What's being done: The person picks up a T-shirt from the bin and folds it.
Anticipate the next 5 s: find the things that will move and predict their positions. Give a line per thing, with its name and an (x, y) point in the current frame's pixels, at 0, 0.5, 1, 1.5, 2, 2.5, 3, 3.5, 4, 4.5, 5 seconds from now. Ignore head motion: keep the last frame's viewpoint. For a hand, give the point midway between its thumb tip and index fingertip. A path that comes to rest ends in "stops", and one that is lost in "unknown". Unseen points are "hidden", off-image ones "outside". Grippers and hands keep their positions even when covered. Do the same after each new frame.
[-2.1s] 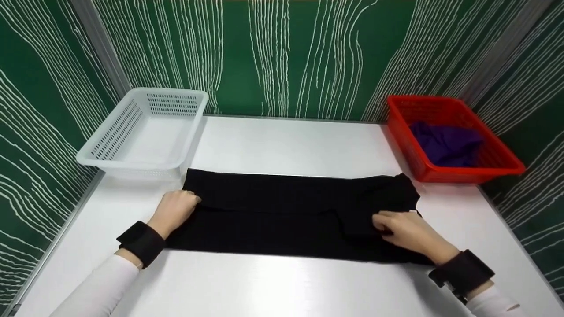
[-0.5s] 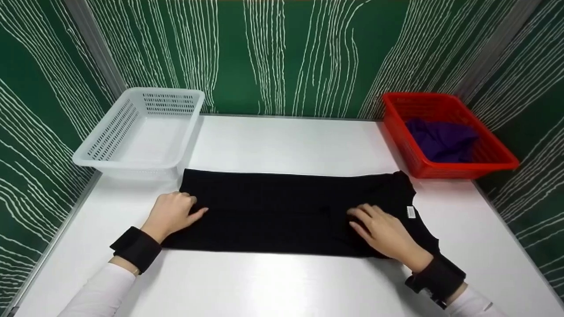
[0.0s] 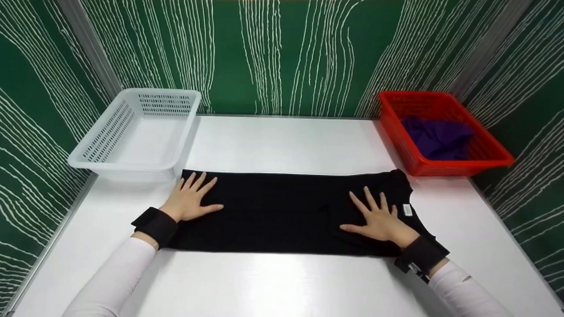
black T-shirt: (293, 214) (292, 214) (290, 209) (287, 202) (284, 203) (286, 198) (291, 199) (296, 195) (296, 197) (299, 195) (301, 194)
left hand: (229, 191) (228, 191) (224, 201) (226, 209) (251, 211) (272, 221) (291, 219) (312, 220) (307, 215) unknown
right hand: (357, 207) (359, 208) (361, 196) (352, 171) (332, 168) (318, 154) (314, 157) (296, 153) (297, 158) unknown

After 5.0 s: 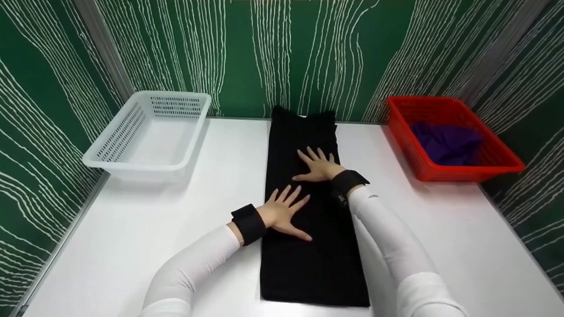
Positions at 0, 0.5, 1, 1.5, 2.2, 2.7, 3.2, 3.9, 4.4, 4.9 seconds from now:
black T-shirt: (308, 197) (308, 197) (306, 198) (306, 199) (306, 200) (306, 201) (306, 200) (307, 201) (307, 172) (305, 167)
right hand: (308, 163) (333, 216) unknown

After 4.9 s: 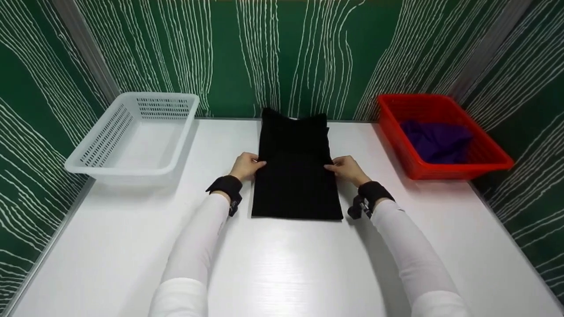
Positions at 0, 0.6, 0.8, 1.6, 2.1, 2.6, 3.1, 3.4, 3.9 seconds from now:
black T-shirt: (296, 167) (296, 167) (296, 167) (295, 168) (295, 168) (295, 168) (295, 168) (295, 168) (288, 183)
left hand: (271, 162) (277, 164) (283, 185) (285, 202) (287, 206) (282, 204) (280, 199) (278, 196) (266, 219)
right hand: (340, 167) (342, 167) (336, 178) (328, 202) (327, 207) (337, 205) (338, 205) (339, 202) (333, 225)

